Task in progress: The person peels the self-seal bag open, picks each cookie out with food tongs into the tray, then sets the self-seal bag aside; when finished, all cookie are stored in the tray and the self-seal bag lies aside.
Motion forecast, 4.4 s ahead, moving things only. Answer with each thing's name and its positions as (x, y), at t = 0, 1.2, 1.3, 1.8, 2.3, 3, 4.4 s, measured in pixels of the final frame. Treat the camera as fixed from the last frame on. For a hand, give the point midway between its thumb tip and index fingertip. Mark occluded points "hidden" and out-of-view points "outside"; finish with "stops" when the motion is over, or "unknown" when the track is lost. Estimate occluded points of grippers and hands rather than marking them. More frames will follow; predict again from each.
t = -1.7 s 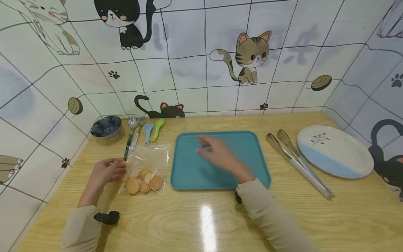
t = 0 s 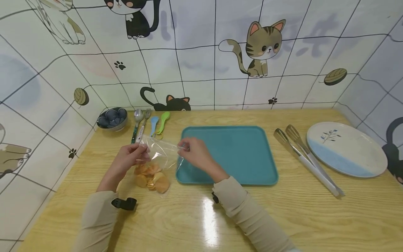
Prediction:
clear self-seal bag of cookies: (157, 162) (159, 169) (159, 169) (159, 169) (157, 172) (168, 153) (191, 153)
left hand: (149, 149) (158, 145) (157, 144) (158, 144) (161, 146) (153, 138) (196, 142)
right hand: (180, 150) (183, 167) (184, 167) (185, 166) (184, 174) (197, 150) (194, 138)

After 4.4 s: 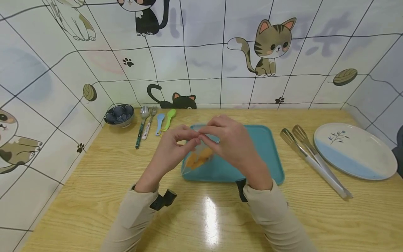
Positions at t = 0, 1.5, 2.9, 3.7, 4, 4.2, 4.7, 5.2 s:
clear self-seal bag of cookies: (200, 150) (202, 148) (212, 152) (207, 150) (205, 150) (206, 149) (204, 149) (200, 147)
left hand: (203, 139) (201, 141) (212, 155) (206, 145) (205, 144) (205, 144) (199, 146) (195, 142)
right hand: (202, 136) (209, 129) (219, 127) (226, 131) (219, 136) (223, 132) (236, 121) (217, 134)

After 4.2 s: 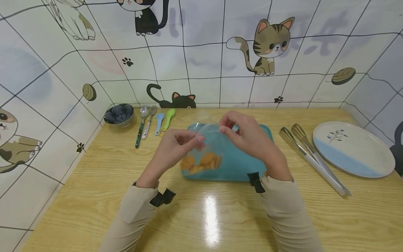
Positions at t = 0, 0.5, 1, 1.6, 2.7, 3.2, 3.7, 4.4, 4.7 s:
clear self-seal bag of cookies: (205, 148) (204, 147) (199, 146) (199, 149) (195, 143) (190, 150) (178, 149) (146, 158) (156, 160)
left hand: (205, 142) (199, 144) (195, 141) (194, 146) (187, 139) (184, 144) (169, 142) (138, 145) (151, 141)
right hand: (223, 131) (235, 120) (217, 133) (223, 129) (223, 126) (226, 126) (215, 133) (177, 155) (182, 155)

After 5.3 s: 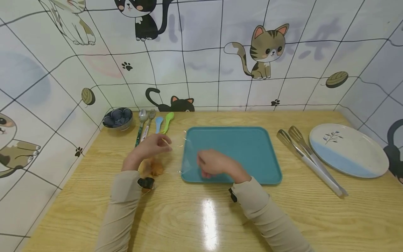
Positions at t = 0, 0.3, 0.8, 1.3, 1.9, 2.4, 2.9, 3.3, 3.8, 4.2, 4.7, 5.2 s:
clear self-seal bag of cookies: (170, 160) (172, 162) (176, 163) (169, 166) (162, 162) (161, 163) (160, 163) (160, 162) (158, 163) stops
metal food tongs with white handles: (312, 161) (312, 161) (312, 161) (312, 161) (312, 161) (312, 161) (311, 153) (311, 141) (248, 147) (232, 149) (214, 152) (201, 153)
left hand: (173, 147) (176, 147) (175, 157) (159, 172) (148, 170) (147, 168) (146, 170) (147, 168) (148, 162) (153, 161) (151, 161) (144, 167)
right hand: (201, 165) (202, 175) (209, 175) (205, 176) (271, 153) (331, 168) (332, 176) (331, 155) (272, 152) (253, 151) (233, 153) (217, 154)

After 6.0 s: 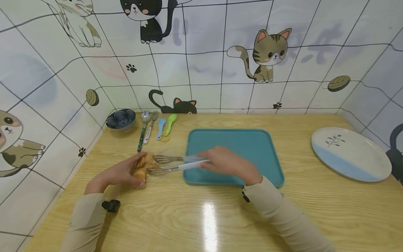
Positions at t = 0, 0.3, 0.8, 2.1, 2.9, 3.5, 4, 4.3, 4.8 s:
metal food tongs with white handles: (183, 163) (182, 164) (181, 164) (212, 152) (229, 141) (224, 145) (223, 147) (226, 142) (215, 157)
small flower-shaped cookie: (152, 165) (152, 165) (152, 165) (181, 153) (201, 140) (198, 148) (197, 150) stops
right hand: (199, 163) (196, 164) (196, 165) (232, 152) (249, 142) (242, 146) (242, 148) (245, 145) (234, 156)

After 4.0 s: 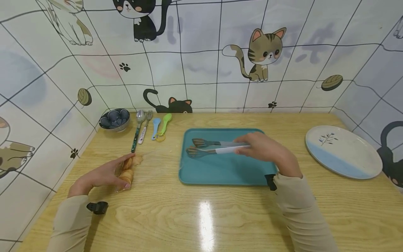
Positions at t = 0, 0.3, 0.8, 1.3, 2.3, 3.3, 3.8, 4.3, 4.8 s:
metal food tongs with white handles: (219, 147) (222, 142) (210, 157) (193, 160) (171, 164) stops
right hand: (237, 147) (241, 144) (230, 156) (211, 161) (184, 166) (185, 172) stops

